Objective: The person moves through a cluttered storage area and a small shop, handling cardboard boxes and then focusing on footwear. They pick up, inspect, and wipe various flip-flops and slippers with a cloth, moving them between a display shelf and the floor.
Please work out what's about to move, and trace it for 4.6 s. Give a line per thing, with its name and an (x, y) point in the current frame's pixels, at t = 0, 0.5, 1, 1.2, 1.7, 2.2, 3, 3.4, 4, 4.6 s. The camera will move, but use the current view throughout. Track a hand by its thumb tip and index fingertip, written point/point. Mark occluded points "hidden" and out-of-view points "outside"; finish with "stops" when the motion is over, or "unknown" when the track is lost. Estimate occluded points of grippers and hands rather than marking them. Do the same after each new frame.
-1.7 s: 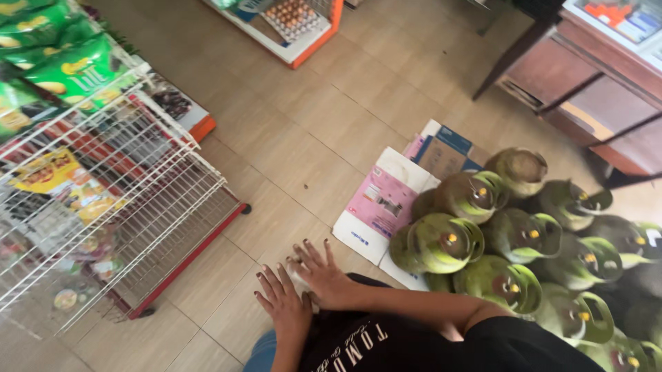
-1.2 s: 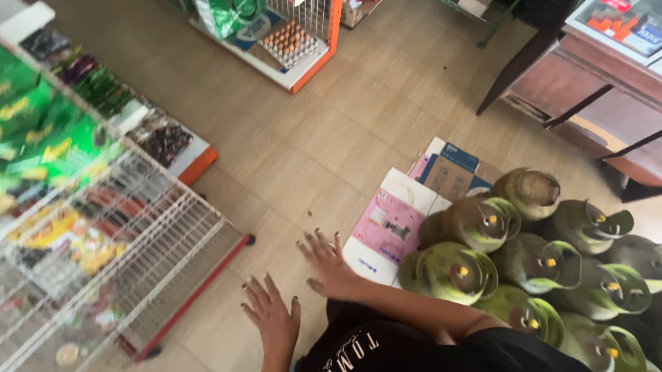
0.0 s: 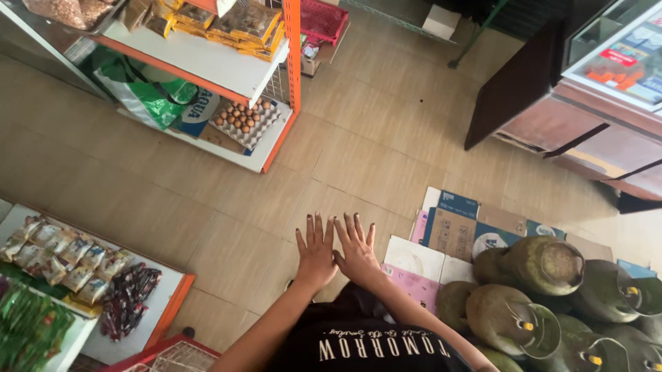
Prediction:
checkered cloth: hidden hidden hidden hidden (389, 188) (266, 176) (94, 139) outside outside outside
left hand: (338, 258)/(330, 220) (320, 204)/(296, 170) (321, 185)/(292, 164) (327, 194)/(299, 179) (318, 182)/(326, 175) (246, 195)/(240, 188) (90, 144)/(86, 138) outside/(14, 93) outside outside
right hand: (335, 256)/(340, 222) (320, 201)/(312, 169) (319, 181)/(299, 161) (324, 185)/(308, 165) (379, 140)/(352, 145) (268, 168)/(259, 167) (116, 145)/(113, 152) (5, 86)/(7, 84) outside outside

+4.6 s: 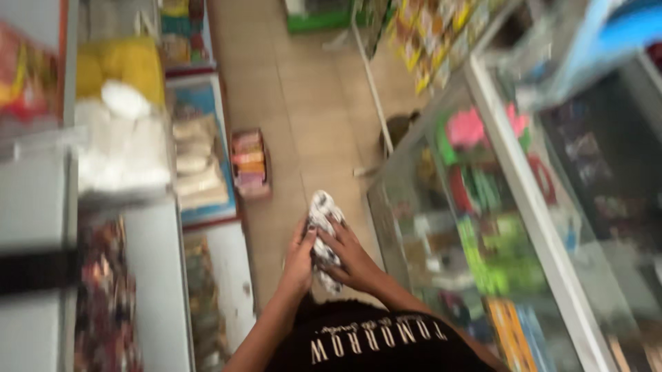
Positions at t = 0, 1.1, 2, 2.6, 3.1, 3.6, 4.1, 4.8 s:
checkered cloth: (325, 236) outside outside outside outside outside outside outside
left hand: (312, 230)/(310, 214) (215, 8)/(212, 11) outside outside outside outside outside outside
right hand: (323, 269)/(318, 231) outside outside outside outside outside outside outside

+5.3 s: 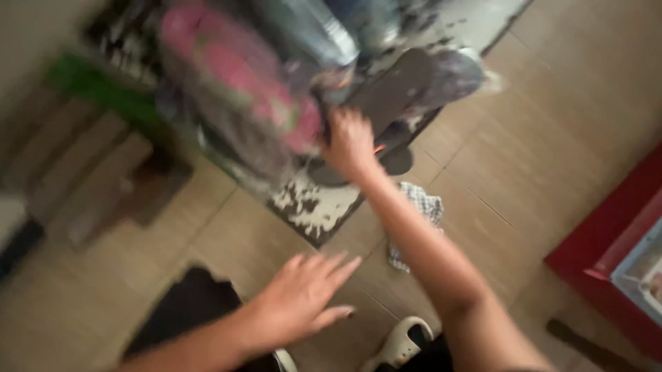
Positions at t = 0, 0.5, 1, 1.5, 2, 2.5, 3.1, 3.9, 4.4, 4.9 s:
checkered cloth: (417, 219) (417, 219) (417, 219) (417, 219) (417, 219) (417, 219) (417, 219) (409, 190) (332, 201) (380, 160)
bagged pink flip-flops with green straps: (240, 77) (262, 110) (316, 166) (309, 181) (320, 225) (341, 234) (347, 305) outside stops
bagged brown sandals: hidden hidden (184, 97) (184, 97) (184, 97) (184, 97) (184, 97) (220, 124) (264, 259) (291, 199)
left hand: (341, 305)/(345, 257) (286, 195)/(271, 166) (236, 161)/(232, 150) (224, 166)/(221, 160) (257, 180)/(248, 159) (273, 190)/(261, 180) (301, 246)/(290, 225) (233, 120)/(229, 117) (299, 240)/(297, 233) (281, 210)/(280, 204)
right hand: (322, 135)/(330, 106) (349, 130)/(347, 126) (422, 151)/(421, 130) (407, 151)/(401, 137) (423, 154)/(418, 138) (434, 144)/(435, 124) (405, 229)/(396, 218) (424, 186)/(426, 172) (316, 202)/(318, 170) (380, 172)/(398, 150)

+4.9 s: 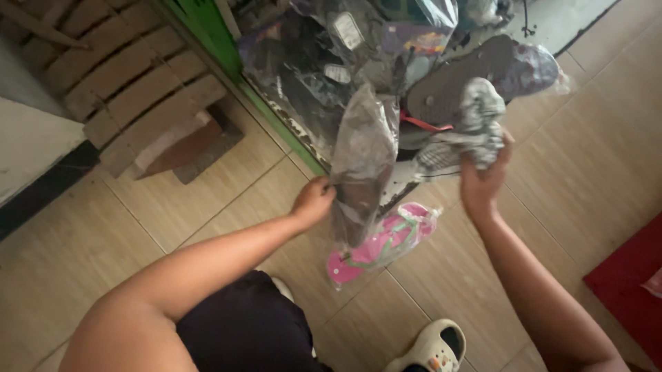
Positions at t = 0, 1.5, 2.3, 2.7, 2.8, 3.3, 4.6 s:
checkered cloth: (468, 132) (403, 234) (461, 267) (429, 232) (428, 231) (434, 224) (382, 248)
bagged brown sandals: (362, 165) (381, 173) (379, 235) (344, 240) stops
bagged black sandals with purple header: (293, 83) (293, 83) (293, 83) (293, 83) (322, 94) (316, 114) (311, 189)
left hand: (333, 187)/(332, 182) (349, 208)/(339, 192) (349, 256)/(349, 227) (302, 108)/(296, 111) (303, 104)/(292, 102) (278, 133)/(280, 124) (271, 188)/(285, 192)
right hand: (457, 151)/(482, 129) (390, 225)/(384, 221) (427, 281)/(425, 267) (401, 265)/(399, 238) (400, 267)/(398, 238) (405, 254)/(406, 229) (405, 270)/(387, 264)

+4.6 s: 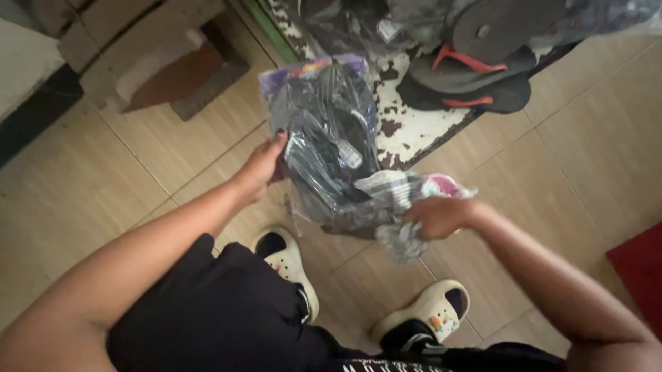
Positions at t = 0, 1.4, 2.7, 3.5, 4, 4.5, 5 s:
checkered cloth: (398, 212) (428, 184) (423, 192) (434, 166) stops
bagged black sandals with purple header: (326, 145) (296, 184) (279, 223) stops
bagged dark sandals with purple header and white label: (346, 23) (346, 23) (306, 37) (316, 136) (293, 181) (305, 188) (305, 188)
bagged teal sandals: hidden hidden outside outside outside (288, 129) (289, 118)
left hand: (280, 135)/(295, 141) (250, 178)/(262, 177) (274, 45)/(265, 36) (260, 147)/(250, 148) (255, 185)/(248, 186) (234, 124)/(205, 98) (251, 142)/(232, 109)
right hand: (420, 235)/(400, 226) (426, 201)/(417, 162) (398, 202)/(394, 162) (369, 177)/(369, 156) outside (325, 170)/(336, 141) (336, 77)/(357, 22)

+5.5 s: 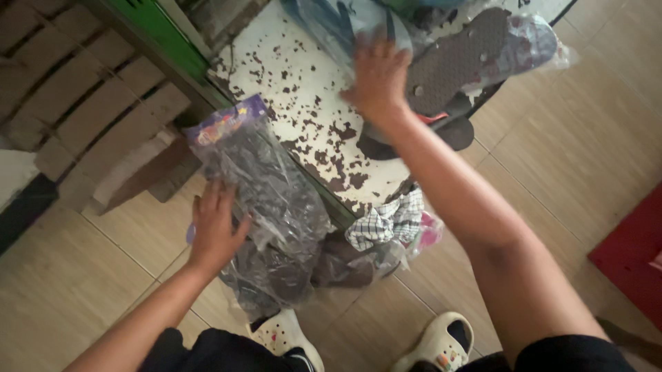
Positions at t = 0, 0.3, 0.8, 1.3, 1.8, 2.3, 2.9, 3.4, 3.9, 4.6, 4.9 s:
checkered cloth: (387, 222) (387, 222) (387, 222) (387, 222) (387, 222) (402, 217) (398, 236) (454, 125) (390, 226) (407, 153) (366, 173)
bagged dark flip-flops with purple header: (261, 181) (260, 181) (251, 154) stops
bagged white flip-flops with blue straps: (346, 31) (365, 8) (249, 182) (259, 200) (268, 265) stops
bagged white flip-flops with blue straps and blue soles: hidden (330, 36) (330, 36) (335, 24) (252, 186) (279, 207) (337, 191) (362, 215) (336, 155) (349, 213) (326, 195)
left hand: (249, 216)/(232, 181) (242, 221)/(228, 188) (256, 220)/(238, 177) (243, 234)/(239, 191) (248, 221)/(235, 180) (246, 214)/(249, 187) (306, 201)/(306, 174) (334, 203)/(334, 186) (309, 172)/(306, 155) (324, 181)/(343, 185) (292, 166)/(321, 162)
right hand: (346, 98)/(357, 48) (378, 40)/(387, 25) (299, 198)/(299, 173) (352, 70)/(366, 55) (314, 232)/(306, 202) (381, 247)/(367, 216) (330, 228)/(317, 191) (457, 115)/(458, 99) (354, 232)/(325, 212) (348, 186)/(349, 162) (346, 187)/(344, 157)

